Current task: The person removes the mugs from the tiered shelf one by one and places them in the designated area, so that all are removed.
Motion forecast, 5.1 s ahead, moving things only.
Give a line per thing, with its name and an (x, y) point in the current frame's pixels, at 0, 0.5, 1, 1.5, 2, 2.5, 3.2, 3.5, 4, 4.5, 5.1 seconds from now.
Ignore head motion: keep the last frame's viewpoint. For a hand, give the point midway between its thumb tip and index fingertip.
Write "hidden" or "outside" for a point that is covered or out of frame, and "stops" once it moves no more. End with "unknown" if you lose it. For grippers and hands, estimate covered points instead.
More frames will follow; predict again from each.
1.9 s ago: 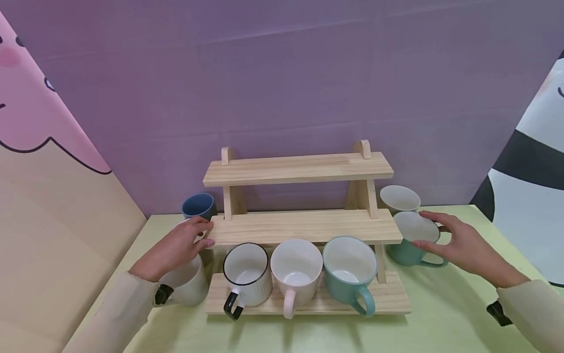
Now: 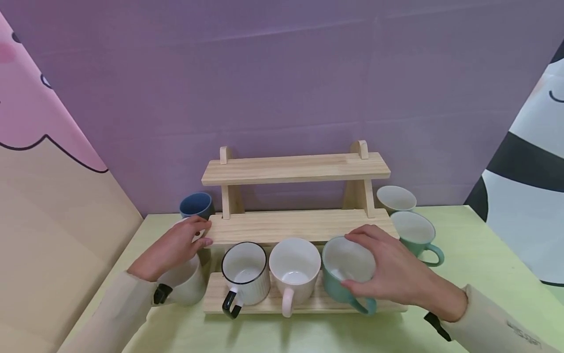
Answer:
large teal mug: (347, 270) (400, 270) (446, 280) (435, 281) (433, 277) (434, 275) (440, 274) stops
pale pink mug: (294, 271) (294, 271) (294, 271) (294, 271) (294, 271) (294, 271) (294, 271) (294, 271) (294, 271) (294, 270) (311, 272)
right hand: (352, 257) (403, 260) (447, 268) (437, 270) (440, 263) (440, 259) (393, 254) (358, 252) (307, 260) (299, 261) (319, 263)

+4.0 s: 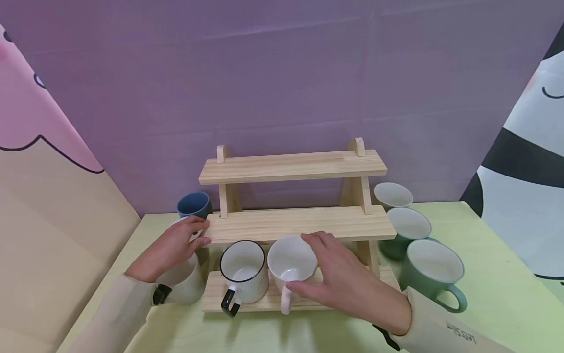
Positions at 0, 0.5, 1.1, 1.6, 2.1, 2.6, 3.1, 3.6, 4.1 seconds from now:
pale pink mug: (293, 268) (292, 268) (310, 270) (388, 286) (448, 328) (453, 335) (454, 330) (454, 324) (453, 322)
right hand: (305, 257) (298, 258) (317, 260) (388, 277) (445, 323) (454, 328) (463, 325) (471, 321) (469, 316)

